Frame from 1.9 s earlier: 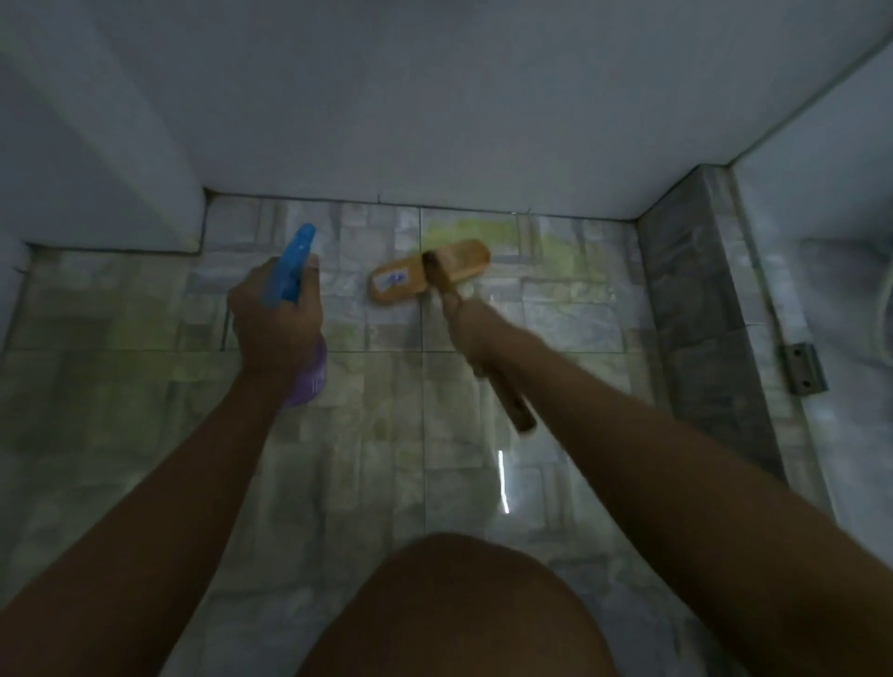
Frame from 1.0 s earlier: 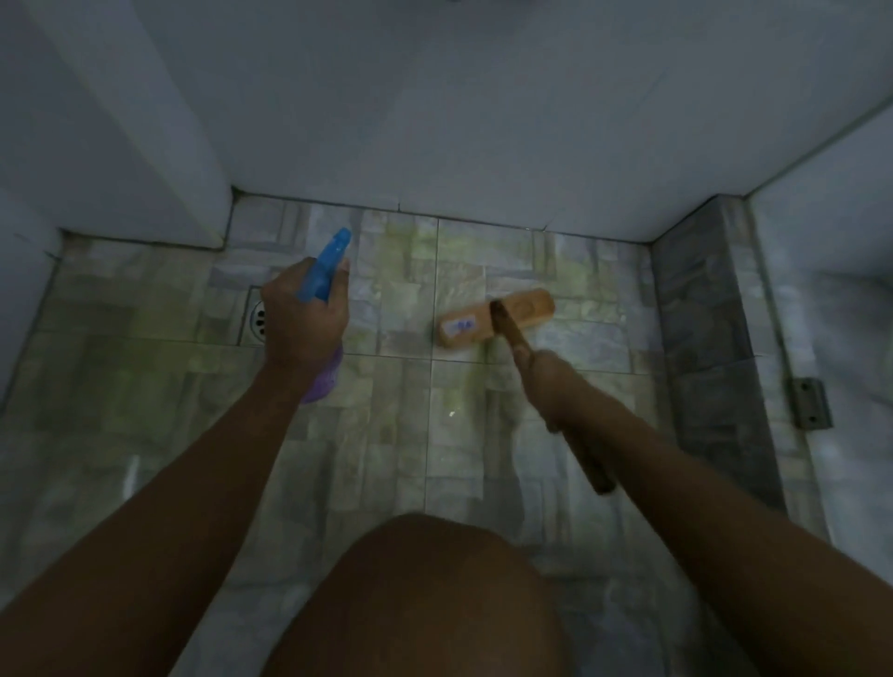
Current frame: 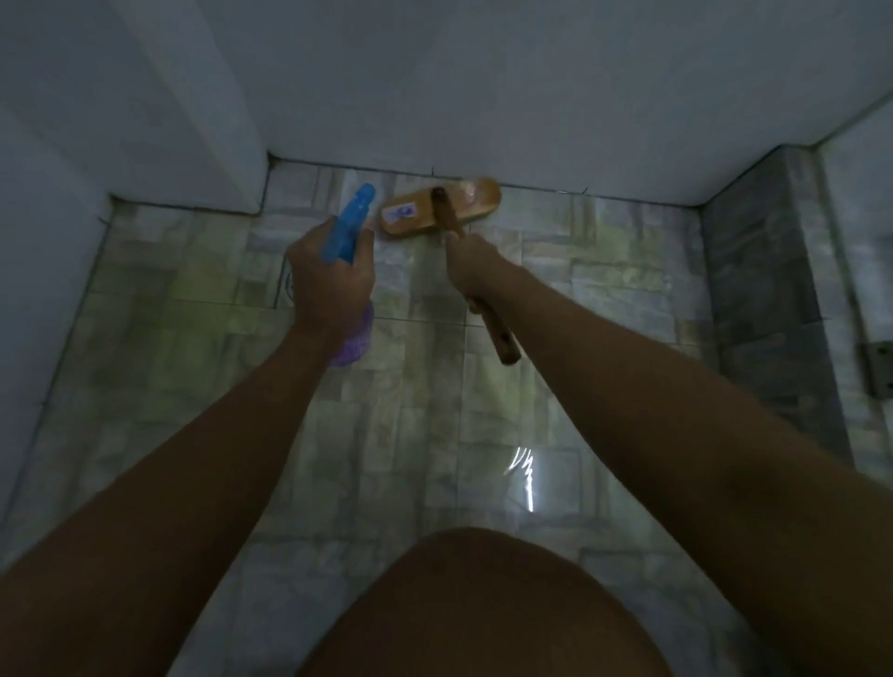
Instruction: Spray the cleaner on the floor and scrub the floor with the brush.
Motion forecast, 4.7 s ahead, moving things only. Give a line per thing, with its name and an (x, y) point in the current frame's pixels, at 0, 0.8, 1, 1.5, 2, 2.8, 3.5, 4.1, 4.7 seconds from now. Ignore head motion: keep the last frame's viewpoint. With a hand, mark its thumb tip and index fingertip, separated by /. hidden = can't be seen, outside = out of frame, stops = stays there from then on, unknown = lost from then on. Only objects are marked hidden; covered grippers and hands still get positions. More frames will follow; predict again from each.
purple spray bottle with blue nozzle: (347, 276) (375, 310) (408, 327) (461, 307) (476, 297) (467, 244) (471, 250) (368, 325) (355, 322)
wooden scrub brush: (451, 230) (588, 427) (580, 357) (623, 350) (623, 345) (663, 242) (619, 247) (616, 261) (561, 275)
left hand: (364, 219)/(355, 248) (429, 267)/(411, 291) (482, 301)/(447, 314) (545, 262)/(504, 289) (566, 265)/(518, 286) (517, 188)/(493, 222) (530, 202)/(500, 232) (410, 259)/(384, 290) (410, 256)/(379, 285)
right hand: (458, 240)/(457, 256) (589, 439)/(588, 479) (582, 357)/(581, 394) (625, 352)/(616, 387) (624, 348)/(616, 382) (657, 281)/(648, 289) (620, 260)/(614, 285) (615, 270)/(609, 300) (563, 286)/(567, 317)

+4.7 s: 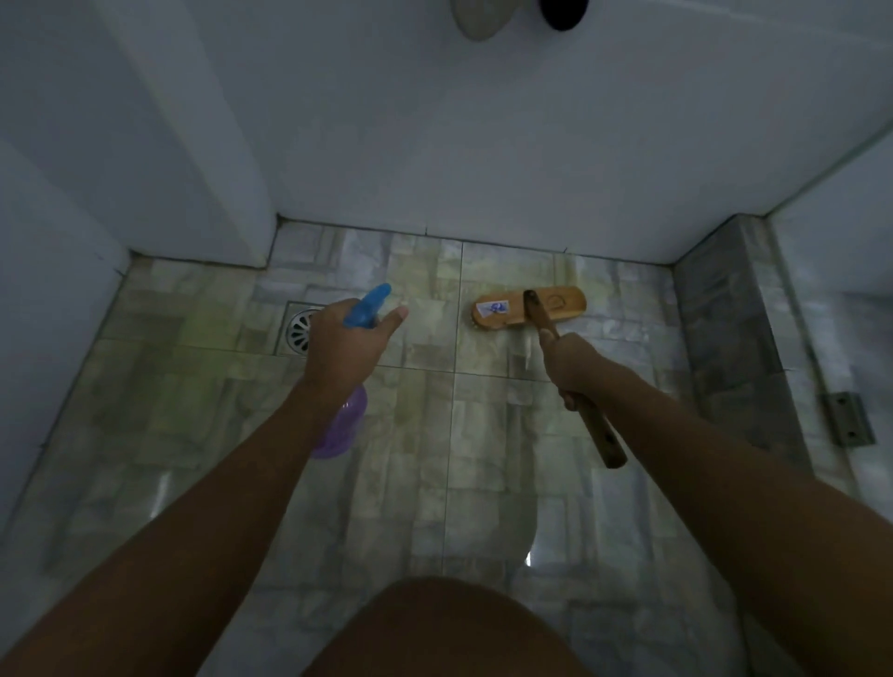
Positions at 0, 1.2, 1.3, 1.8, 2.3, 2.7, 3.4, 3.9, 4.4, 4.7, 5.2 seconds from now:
purple spray bottle with blue nozzle: (349, 370) (226, 355) (230, 356) (239, 356) (261, 356) (380, 348) (387, 370) (214, 452) (6, 566) outside outside
wooden scrub brush: (543, 327) (444, 397) (457, 373) (412, 387) (393, 277) (616, 339) (597, 311) (411, 396) (315, 443) (191, 335) (228, 404)
left hand: (401, 309)/(372, 336) (231, 292)/(226, 320) (237, 297)/(232, 321) (253, 300)/(246, 320) (311, 315)/(295, 327) (452, 302)/(411, 331) (442, 316)/(410, 347) (256, 378)/(230, 413) (3, 481)/outside outside outside
right hand: (544, 337)/(550, 366) (444, 411)/(457, 440) (459, 384)/(470, 415) (414, 400)/(428, 425) (401, 292)/(407, 299) (616, 341)/(619, 379) (592, 313)/(589, 343) (413, 401)/(430, 422) (321, 456)/(355, 470) (198, 352)/(218, 355) (235, 412)/(279, 427)

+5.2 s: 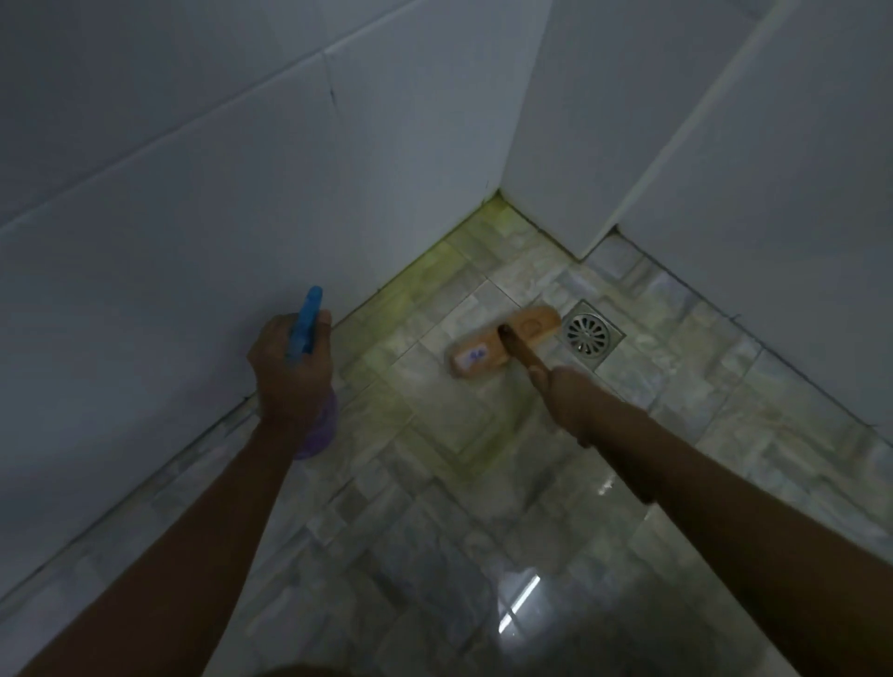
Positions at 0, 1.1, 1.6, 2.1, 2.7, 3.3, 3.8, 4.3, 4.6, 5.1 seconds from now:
purple spray bottle with blue nozzle: (310, 374) (306, 375) (294, 406) (251, 450) (238, 454) (242, 447) (335, 436) (439, 423) (433, 406) (363, 369)
wooden scrub brush: (525, 355) (440, 349) (431, 346) (461, 439) (464, 325) (448, 319) (591, 466) (642, 475) (625, 389) (540, 319)
left hand: (320, 314)/(311, 346) (321, 317)/(313, 347) (332, 352)/(310, 376) (314, 401)/(291, 423) (265, 402)/(252, 426) (277, 384)/(266, 413) (399, 387)/(369, 412) (515, 395)/(486, 409) (493, 363)/(467, 379) (394, 311)/(378, 342)
right hand: (532, 365)/(542, 396) (445, 363)/(454, 389) (436, 355)/(440, 374) (474, 459)/(491, 487) (461, 330)/(466, 362) (444, 334)/(455, 353) (598, 492)/(606, 530) (647, 492)/(647, 532) (623, 394)/(611, 428) (540, 322)/(540, 352)

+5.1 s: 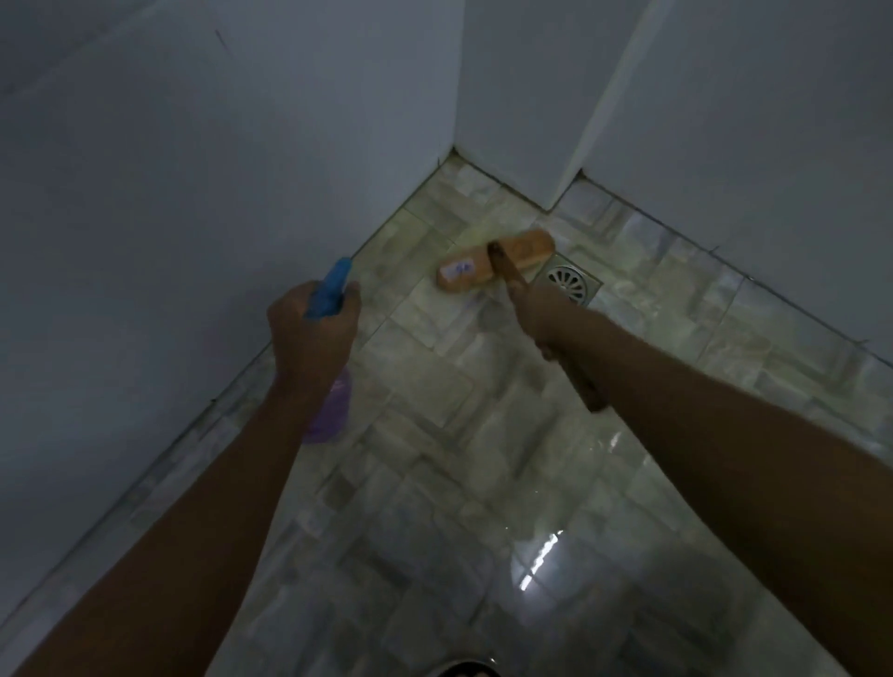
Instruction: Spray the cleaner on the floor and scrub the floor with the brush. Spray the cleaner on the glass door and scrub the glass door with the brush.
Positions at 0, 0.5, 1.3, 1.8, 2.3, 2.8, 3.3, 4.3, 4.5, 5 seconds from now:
purple spray bottle with blue nozzle: (326, 352) (311, 347) (481, 338) (621, 386) (652, 385) (659, 403) outside hidden hidden hidden
wooden scrub brush: (511, 276) (467, 302) (631, 324) (778, 447) (835, 476) (835, 480) outside hidden hidden hidden
left hand: (351, 286)/(338, 321) (318, 278)/(314, 316) (530, 289)/(505, 312) (705, 365)/(662, 374) (722, 343)/(683, 358) (718, 390)/(707, 397) outside unknown
right hand: (511, 279)/(515, 311) (474, 311)/(493, 341) (635, 332)/(636, 371) (779, 453)/(763, 490) (839, 490)/(804, 521) (826, 498)/(784, 523) outside unknown

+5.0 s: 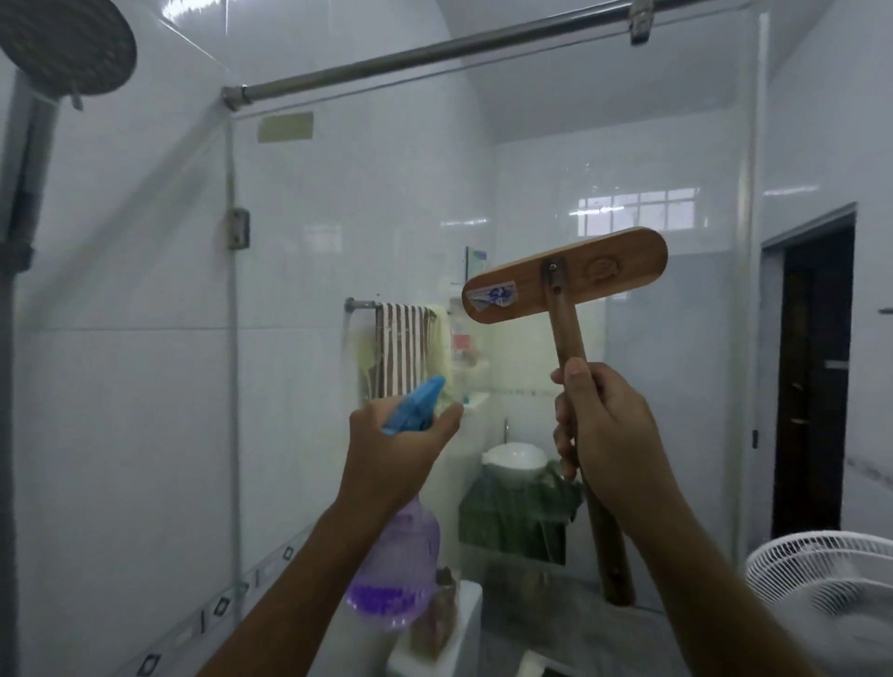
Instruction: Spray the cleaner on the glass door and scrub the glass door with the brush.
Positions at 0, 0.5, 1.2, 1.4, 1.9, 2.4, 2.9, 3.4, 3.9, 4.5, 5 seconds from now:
purple spray bottle with blue nozzle: (396, 514) (367, 503) (354, 538) (337, 544) (242, 543) (202, 544) (190, 545) (205, 551) (294, 527) (388, 518) (444, 527)
wooden scrub brush: (567, 335) (524, 350) (461, 447) (439, 399) (374, 434) (329, 490) (332, 461) (373, 324) (456, 309) (568, 291) (606, 412)
left hand: (454, 406)/(432, 420) (423, 394)/(396, 391) (385, 431)/(379, 452) (368, 438)/(362, 461) (274, 428)/(260, 466) (237, 421)/(229, 446) (226, 420)/(219, 448) (245, 428)/(236, 458) (328, 414)/(319, 443) (425, 408)/(417, 418) (504, 419)/(487, 437)
right hand: (572, 365)/(548, 383) (529, 369)/(509, 388) (459, 473)/(455, 493) (437, 416)/(435, 436) (368, 451)/(365, 476) (322, 509)/(320, 534) (325, 481)/(317, 503) (368, 336)/(358, 367) (453, 319)/(440, 353) (566, 302)/(551, 342) (605, 430)/(588, 455)

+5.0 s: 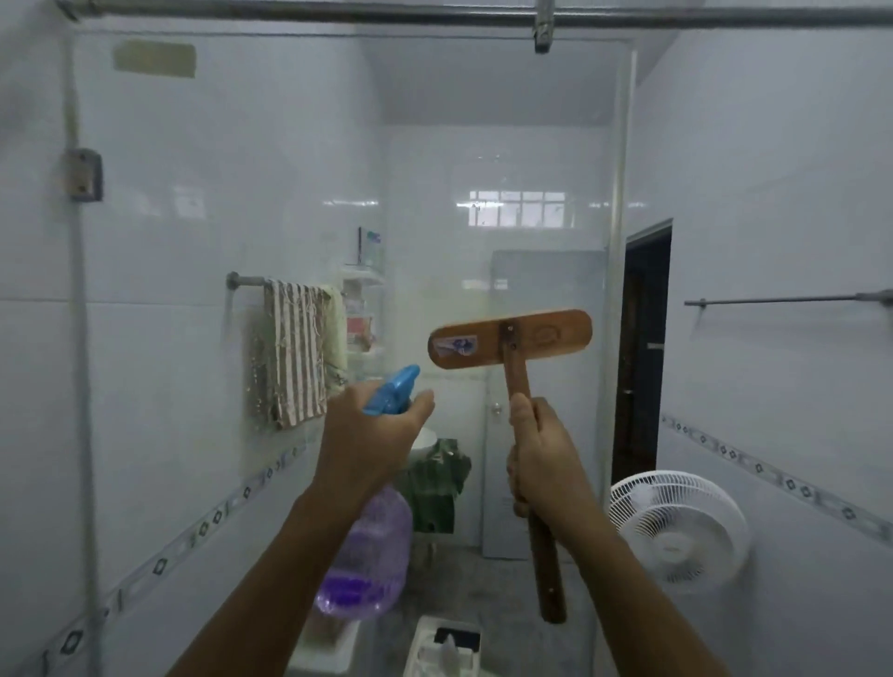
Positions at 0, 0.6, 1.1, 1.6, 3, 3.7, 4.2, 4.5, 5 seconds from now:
purple spray bottle with blue nozzle: (370, 500) (393, 464) (366, 461) (303, 477) (139, 493) (169, 511) (200, 584) outside outside
wooden scrub brush: (516, 380) (522, 288) (511, 253) (467, 290) (284, 298) (335, 354) (380, 391) (398, 554) (395, 598)
left hand: (426, 391)/(410, 409) (448, 359)/(424, 386) (410, 347)/(391, 374) (351, 355)/(327, 365) (199, 346)/(177, 385) (240, 372)/(217, 400) (277, 458)/(240, 491) (285, 546)/(259, 580) (318, 605)/(299, 631)
right hand: (516, 396)/(500, 419) (518, 291)/(503, 326) (506, 245)/(494, 283) (463, 287)/(456, 326) (282, 318)/(300, 342) (336, 368)/(357, 393) (376, 404)/(375, 430) (390, 569)/(378, 595) (386, 618)/(372, 647)

